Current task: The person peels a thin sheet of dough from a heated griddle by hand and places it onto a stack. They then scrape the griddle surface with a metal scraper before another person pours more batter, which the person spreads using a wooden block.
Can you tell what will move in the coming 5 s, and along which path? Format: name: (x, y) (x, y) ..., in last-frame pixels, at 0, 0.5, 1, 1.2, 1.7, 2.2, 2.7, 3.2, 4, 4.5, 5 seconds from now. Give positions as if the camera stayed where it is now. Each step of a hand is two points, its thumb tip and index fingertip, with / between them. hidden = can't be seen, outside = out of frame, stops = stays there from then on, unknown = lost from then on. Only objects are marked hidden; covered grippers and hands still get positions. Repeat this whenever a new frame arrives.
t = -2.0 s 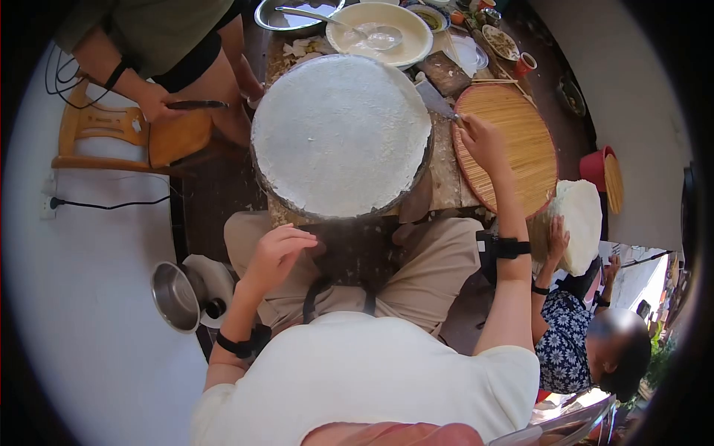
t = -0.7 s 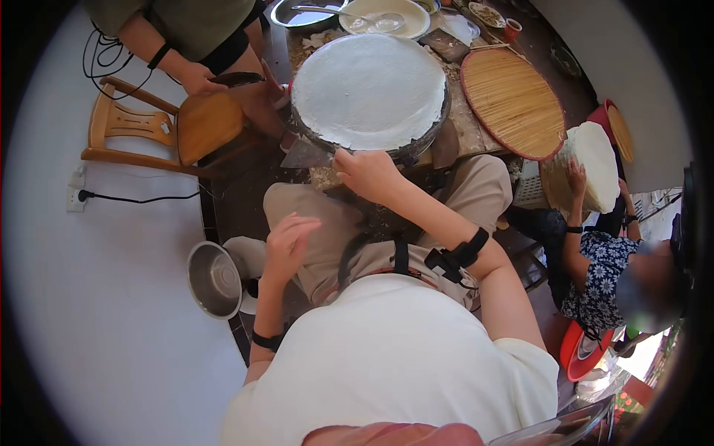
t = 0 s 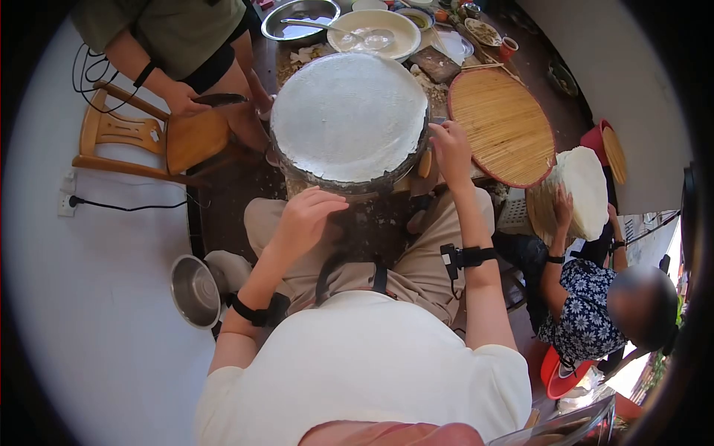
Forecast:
thin round dough sheet: (348, 117) (337, 110) (334, 106) (339, 100) (346, 101) (344, 97) (342, 95) (343, 95) (342, 93) (343, 104) (330, 106)
metal scraper with wooden handle: (426, 156) (426, 156) (426, 156) (426, 156) (432, 139) (446, 134) (377, 123) (385, 128) (443, 143) stops
left hand: (324, 211)/(342, 205) (361, 169)/(353, 149) (332, 133)/(327, 132) (327, 113)/(323, 115) (328, 111)/(324, 111) (336, 116)/(333, 116) (332, 113)/(329, 112) (327, 100)/(323, 99) (342, 123)/(340, 121) (362, 154)/(359, 153) (344, 155)/(341, 154)
right hand: (435, 137)/(433, 129) (403, 109)/(405, 107) (377, 80)/(378, 77) (387, 74)/(388, 71) (421, 169)/(433, 146) (463, 161)/(470, 153) (397, 139)/(402, 133) (404, 141)/(409, 134) (446, 163)/(455, 154) (417, 95)/(426, 100) (373, 70)/(381, 69)

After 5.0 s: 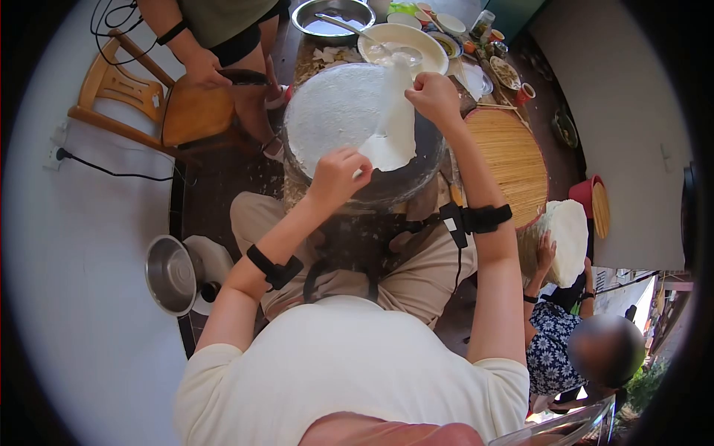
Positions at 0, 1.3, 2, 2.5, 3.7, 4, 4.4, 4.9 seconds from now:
thin round dough sheet: (353, 116) (314, 140) (390, 190) (464, 189) (502, 171) (509, 174) (496, 175) (496, 175)
metal scraper with wooden handle: (451, 178) (451, 178) (451, 178) (451, 178) (451, 178) (451, 178) (453, 173) (400, 234)
left hand: (365, 172)/(363, 170) (289, 54)/(295, 50) (362, 83)/(381, 50) (438, 102)/(442, 85) (427, 256)/(439, 249) (386, 258)/(396, 249) (368, 275)/(378, 265) (322, 283)/(329, 275)
right hand: (410, 94)/(417, 95) (350, 106)/(359, 106) (500, 112)/(507, 99) (520, 133)/(522, 132) (525, 197)/(525, 196) (527, 197)/(530, 189) (458, 192)/(462, 181) (433, 241)/(424, 226)

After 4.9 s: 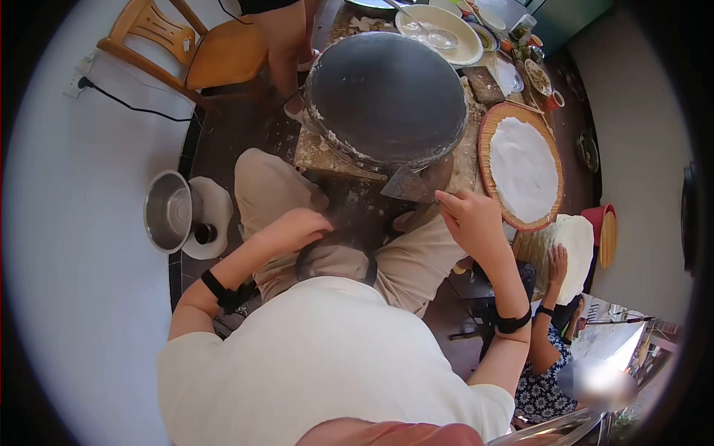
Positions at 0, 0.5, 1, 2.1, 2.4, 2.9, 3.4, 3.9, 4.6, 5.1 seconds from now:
metal scraper with wooden handle: (415, 188) (335, 148) (311, 123) (308, 135) (365, 108) (355, 26) (312, 53) (327, 44) (315, 61) (288, 68)
left hand: (319, 238)/(328, 231) (302, 234)/(310, 227) (289, 226)/(297, 217) (282, 227)/(287, 217) (278, 222)/(283, 213) (273, 213)/(278, 203) (271, 211)/(278, 202) (267, 214)/(273, 204) (268, 215)/(273, 205) (259, 216)/(263, 206)
right hand: (449, 208)/(441, 190) (380, 179)/(368, 156) (350, 130)/(345, 124) (347, 157)/(346, 152) (398, 122)/(401, 115) (369, 33)/(370, 33) (355, 56)/(335, 51) (364, 60)/(348, 48) (340, 67)/(343, 66) (309, 66)/(313, 64)

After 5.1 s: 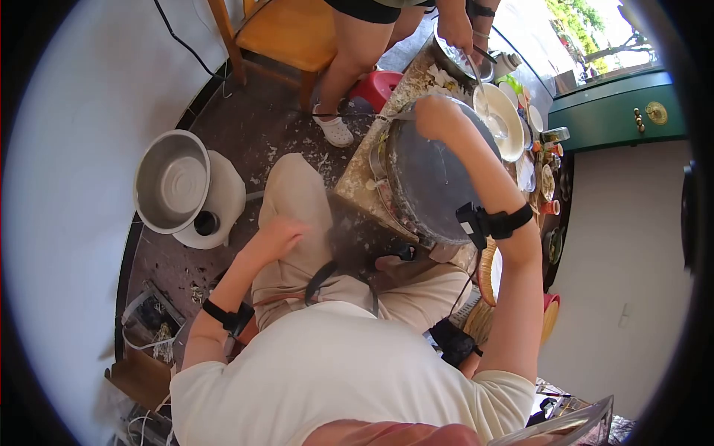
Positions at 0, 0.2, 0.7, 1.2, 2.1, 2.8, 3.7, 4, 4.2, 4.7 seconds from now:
metal scraper with wooden handle: (405, 114) (406, 115) (422, 117) (428, 118) (417, 107) (409, 115) (438, 137) (432, 243) (420, 237) (461, 222)
left hand: (300, 241)/(308, 233) (297, 239)/(305, 231) (297, 239)/(305, 231) (299, 238)/(306, 231) (297, 240)/(305, 232) (292, 235)/(300, 227) (307, 245)/(316, 237) (301, 253)/(310, 245) (303, 254)/(311, 247) (315, 256)/(326, 249)
right hand: (423, 124)/(423, 121) (434, 123)/(435, 122) (446, 126)/(448, 130) (452, 127)/(451, 130) (435, 115)/(434, 113) (427, 125)/(427, 122) (451, 158)/(452, 158) (447, 248)/(448, 240) (438, 273)/(439, 254) (475, 247)/(473, 244)

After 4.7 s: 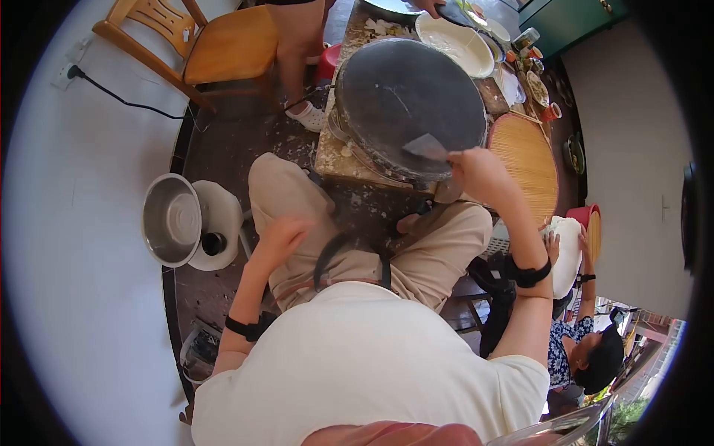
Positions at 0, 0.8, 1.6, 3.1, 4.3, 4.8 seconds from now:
metal scraper with wooden handle: (431, 149) (480, 186) (501, 123) (435, 41) (412, 37) (460, 56)
left hand: (303, 234)/(311, 224) (341, 230)/(349, 222) (346, 230)/(355, 220) (326, 200)/(335, 190) (307, 206)/(316, 196) (308, 204)/(315, 194)
right hand: (456, 170)/(455, 168) (486, 207)/(489, 210) (513, 144)/(509, 141) (463, 54)/(452, 43) (431, 37)/(427, 37) (487, 55)/(482, 56)

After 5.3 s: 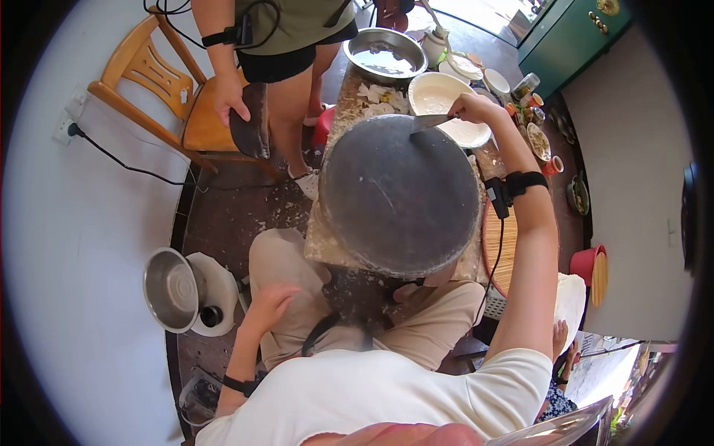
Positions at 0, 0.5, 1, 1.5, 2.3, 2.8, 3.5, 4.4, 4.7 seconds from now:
metal scraper with wooden handle: (433, 122) (408, 114) (392, 113) (504, 178) (493, 176) (484, 273) hidden (410, 328) (473, 309)
left hand: (291, 300)/(298, 291) (289, 294)/(296, 285) (287, 298)/(295, 288) (297, 301)/(304, 292) (303, 315)/(313, 306) (302, 328)/(312, 320) (300, 335)/(309, 328) (306, 335)/(316, 327) (286, 307)/(285, 287)
right hand: (463, 116)/(450, 115) (433, 100)/(421, 101) (418, 94)/(405, 100) (529, 172)/(518, 170) (521, 187)/(511, 181) (503, 281)/(499, 275) (528, 248)/(527, 246) (439, 349)/(440, 329) (479, 342)/(463, 331)

